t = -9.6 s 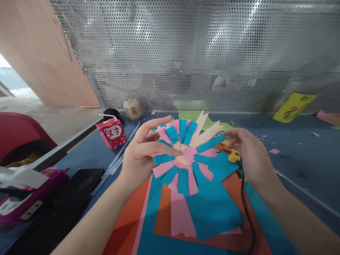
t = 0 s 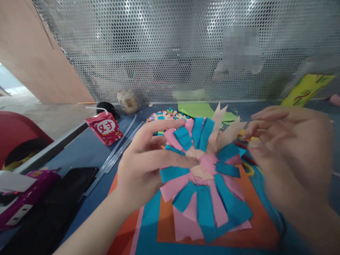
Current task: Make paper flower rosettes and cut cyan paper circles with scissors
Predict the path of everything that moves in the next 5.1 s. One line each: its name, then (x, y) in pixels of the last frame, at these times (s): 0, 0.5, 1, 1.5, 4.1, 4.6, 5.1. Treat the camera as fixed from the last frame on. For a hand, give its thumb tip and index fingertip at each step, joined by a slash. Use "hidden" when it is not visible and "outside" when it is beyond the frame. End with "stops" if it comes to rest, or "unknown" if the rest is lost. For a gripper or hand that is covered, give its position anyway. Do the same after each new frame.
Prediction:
pink, blue and cream paper rosette: (201, 166) (188, 140) (184, 140) (183, 139) (206, 172) (206, 172) (201, 157)
left hand: (191, 166)/(197, 164) (179, 141)/(169, 146) (179, 137)/(166, 152) (177, 137)/(164, 150) (178, 167)/(196, 171) (176, 161)/(195, 169) (183, 158)/(188, 153)
right hand: (243, 139)/(259, 120) (215, 144)/(213, 131) (213, 148)/(206, 140) (205, 149)/(199, 142) unknown

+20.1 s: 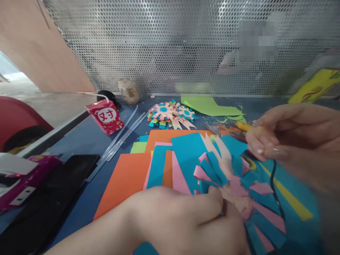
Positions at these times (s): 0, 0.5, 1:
pink, blue and cream paper rosette: (236, 197) (231, 166) (184, 132)
left hand: (221, 231)/(224, 225) (209, 176)/(215, 184) (178, 122)/(169, 125)

